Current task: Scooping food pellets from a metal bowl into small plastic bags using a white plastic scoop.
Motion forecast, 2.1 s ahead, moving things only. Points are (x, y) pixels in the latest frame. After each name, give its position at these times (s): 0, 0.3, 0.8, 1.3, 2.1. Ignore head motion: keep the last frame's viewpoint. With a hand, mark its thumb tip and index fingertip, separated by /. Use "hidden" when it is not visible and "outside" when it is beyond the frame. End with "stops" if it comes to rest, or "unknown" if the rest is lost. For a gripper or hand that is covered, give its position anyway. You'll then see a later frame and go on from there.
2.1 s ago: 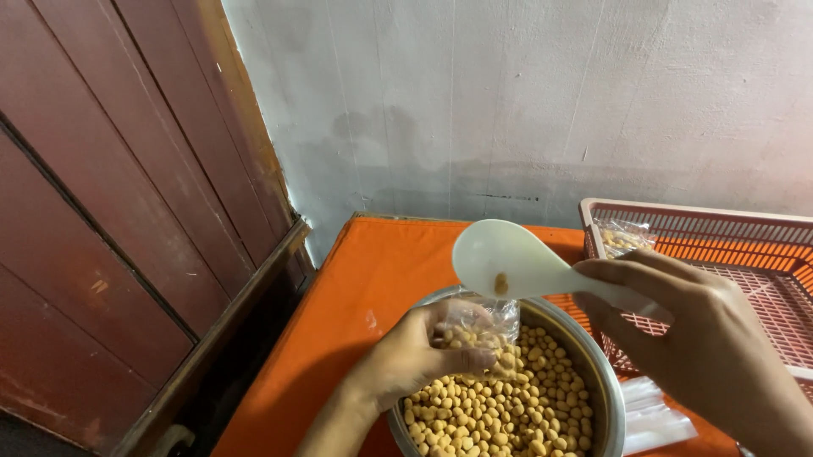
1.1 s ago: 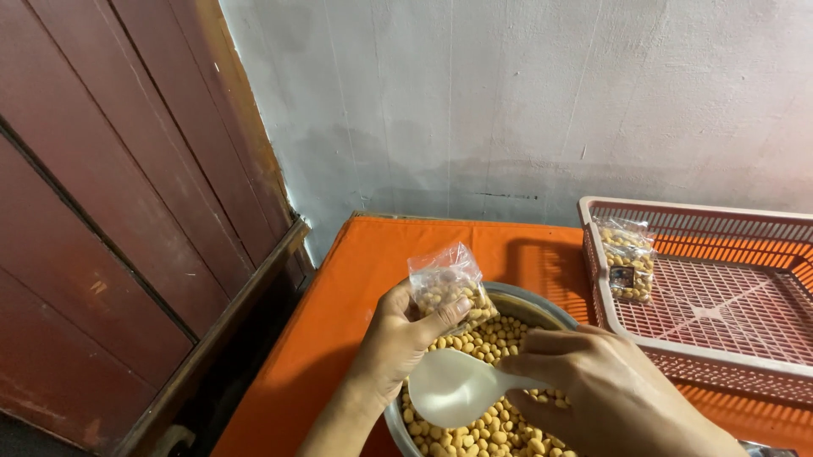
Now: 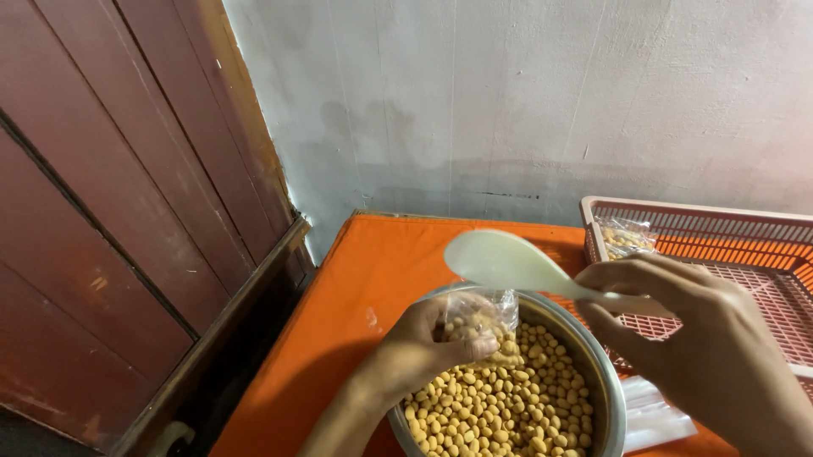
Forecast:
white plastic scoop: (536, 272) (558, 340) (530, 400) (585, 358) (559, 276)
clear bag of pellets: (484, 328) (465, 299) (465, 300) (467, 303) (485, 331)
left hand: (495, 342)/(496, 315) (478, 321)/(474, 302) (480, 319)/(478, 300) (478, 323)/(468, 307) (497, 346)/(497, 316)
right hand: (582, 312)/(584, 287) (580, 363)/(584, 338) (562, 411)/(550, 396) (618, 364)/(619, 352) (598, 309)/(606, 283)

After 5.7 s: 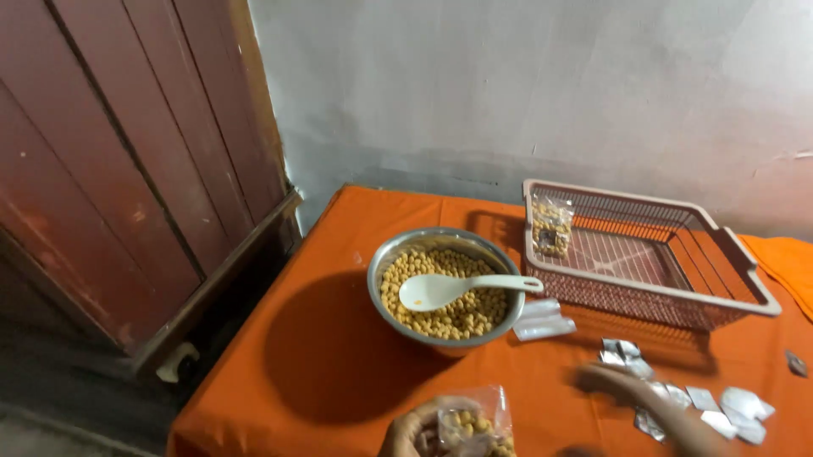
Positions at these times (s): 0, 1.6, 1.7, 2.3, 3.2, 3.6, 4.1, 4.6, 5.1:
clear bag of pellets: (475, 429) hidden outside outside (495, 427) (493, 436) (498, 442) (498, 429) (523, 413)

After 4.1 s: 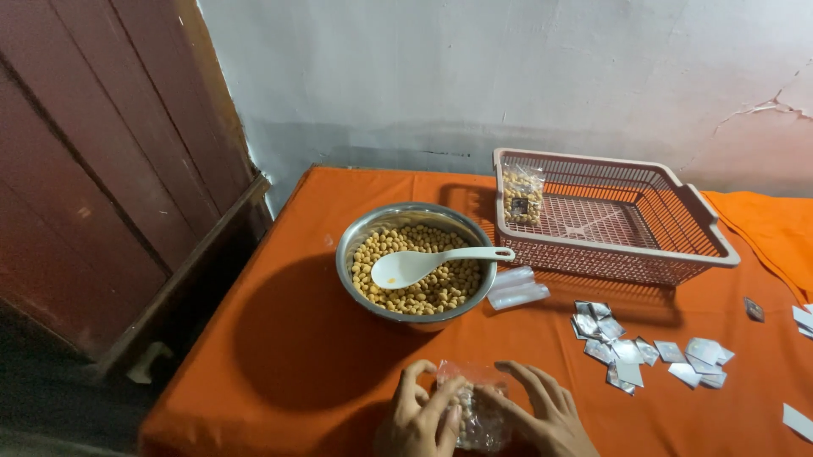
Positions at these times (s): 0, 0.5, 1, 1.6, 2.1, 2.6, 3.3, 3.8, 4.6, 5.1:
clear bag of pellets: (473, 409) (471, 396) (497, 379) (492, 388) (490, 376) (499, 378) (493, 378) stops
small dark label sticker: hidden hidden hidden hidden hidden hidden hidden hidden (628, 321) (520, 370)
left hand: (454, 411)/(463, 383) (471, 408)/(466, 384) (492, 383)/(470, 352) (483, 391)/(485, 347) (479, 394)/(475, 344) (490, 394)/(496, 384) (487, 389)/(491, 366) (489, 392)/(488, 364) (484, 391)/(485, 366) (476, 385)/(479, 356)
right hand: outside/(481, 382) (488, 404)/(478, 381) (502, 385)/(493, 371) (496, 414)/(502, 362) (489, 446)/(506, 370) (637, 363)/(638, 349) (605, 328)/(602, 312) (611, 333)/(613, 325) (639, 317)/(640, 302) (530, 365)/(536, 348)

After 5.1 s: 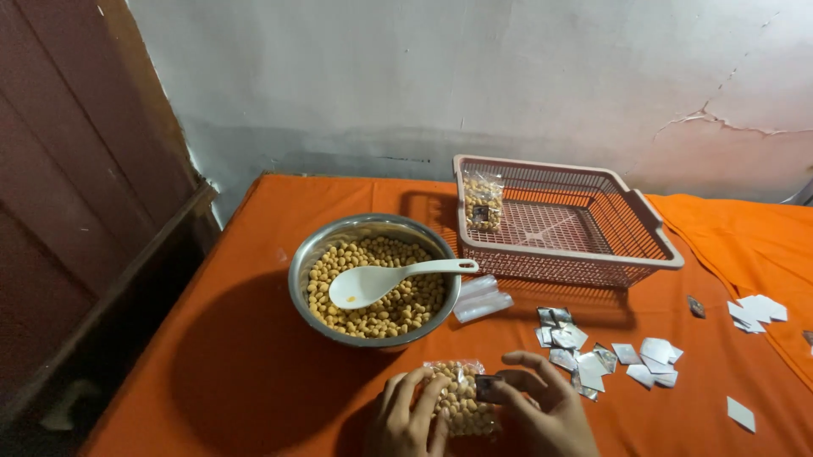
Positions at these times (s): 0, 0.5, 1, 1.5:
clear bag of pellets: (460, 397) (460, 396) (458, 405) (469, 416)
small dark label sticker: (488, 388) (456, 396) (460, 404) (475, 423)
left hand: (444, 411)/(446, 379) (442, 417)/(443, 384) (445, 442)/(426, 349) (440, 443)/(454, 388)
right hand: (498, 383)/(502, 363) (465, 399)/(477, 369) (474, 429)/(455, 346) (473, 441)/(453, 362)

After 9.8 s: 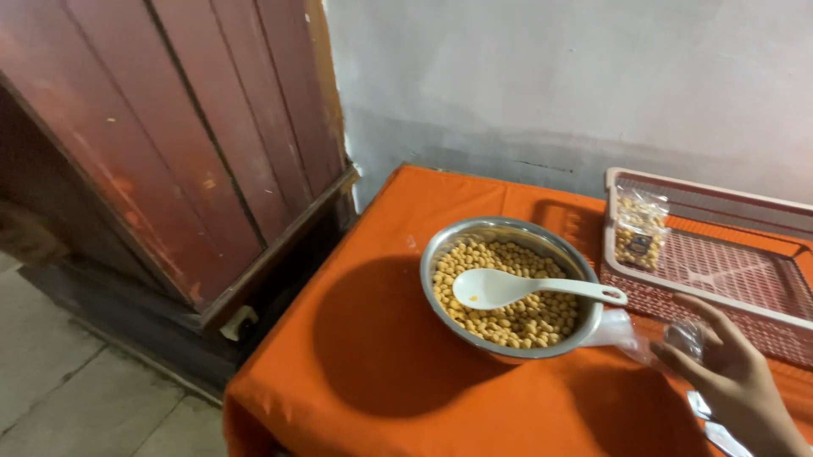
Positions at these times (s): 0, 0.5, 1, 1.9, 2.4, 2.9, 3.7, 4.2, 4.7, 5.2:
empty clear plastic bag: (661, 340) (619, 381) (632, 418) (611, 401) (582, 391) (583, 384) (596, 377) (572, 386) (568, 399) (582, 394)
right hand: (661, 355)/(672, 299) (630, 400)/(601, 331) (652, 371)/(626, 330) (661, 366)/(646, 338) (564, 430)/(588, 429) (601, 405)/(598, 402) (591, 407)/(620, 418) (580, 395)/(564, 363) (576, 396)/(551, 371) (589, 412)/(560, 350)

